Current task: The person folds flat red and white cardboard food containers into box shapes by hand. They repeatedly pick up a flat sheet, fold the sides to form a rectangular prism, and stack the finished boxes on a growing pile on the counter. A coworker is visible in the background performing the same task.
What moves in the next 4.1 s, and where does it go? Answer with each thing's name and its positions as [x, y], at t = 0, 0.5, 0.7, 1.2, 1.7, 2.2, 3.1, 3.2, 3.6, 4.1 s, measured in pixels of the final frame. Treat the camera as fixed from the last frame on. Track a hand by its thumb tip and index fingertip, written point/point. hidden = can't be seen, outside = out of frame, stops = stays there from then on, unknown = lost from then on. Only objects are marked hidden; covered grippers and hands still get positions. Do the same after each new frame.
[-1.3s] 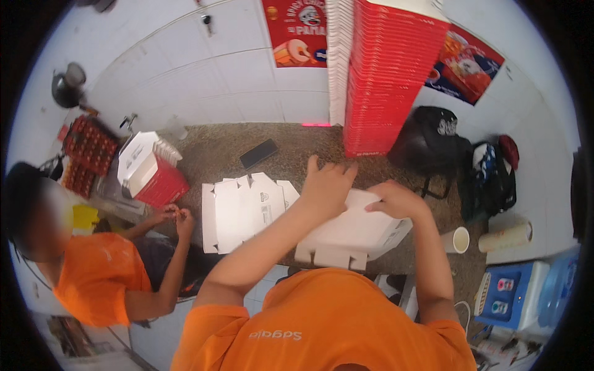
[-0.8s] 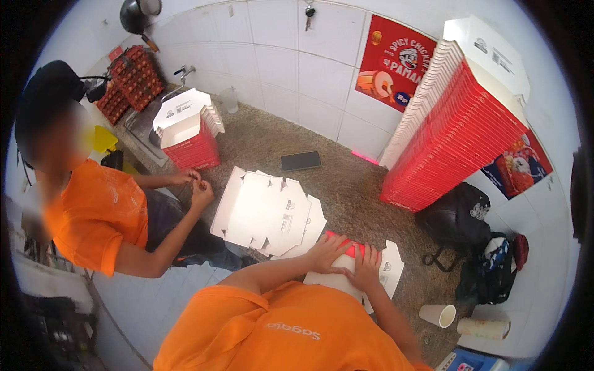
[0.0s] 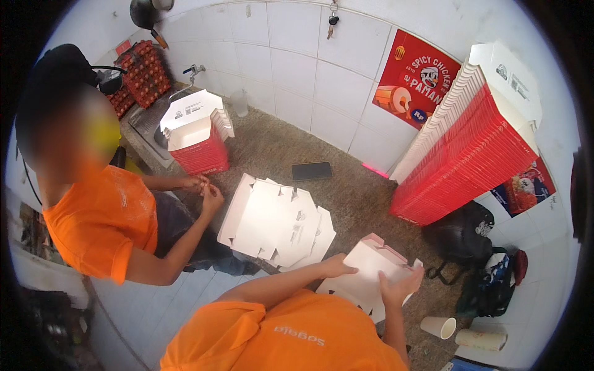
red and white cardboard box blanks: [371, 276] [374, 236] [390, 229] [305, 212] [278, 219] stops
left hand: [355, 273]/[354, 264] [357, 222]/[359, 220] [355, 241]/[353, 226] [275, 215]/[259, 207] [285, 296]/[283, 305] [274, 292]/[276, 302] [258, 289]/[250, 297] [269, 272]/[260, 279] [428, 145]/[427, 136] [432, 137]/[439, 133]
right hand: [386, 274]/[416, 262] [365, 255]/[405, 220] [383, 248]/[426, 224] [323, 233]/[355, 208] [369, 273]/[378, 261] [366, 275]/[369, 267] [376, 264]/[383, 255] [413, 246]/[424, 238] [505, 183]/[496, 167] [497, 182]/[484, 165]

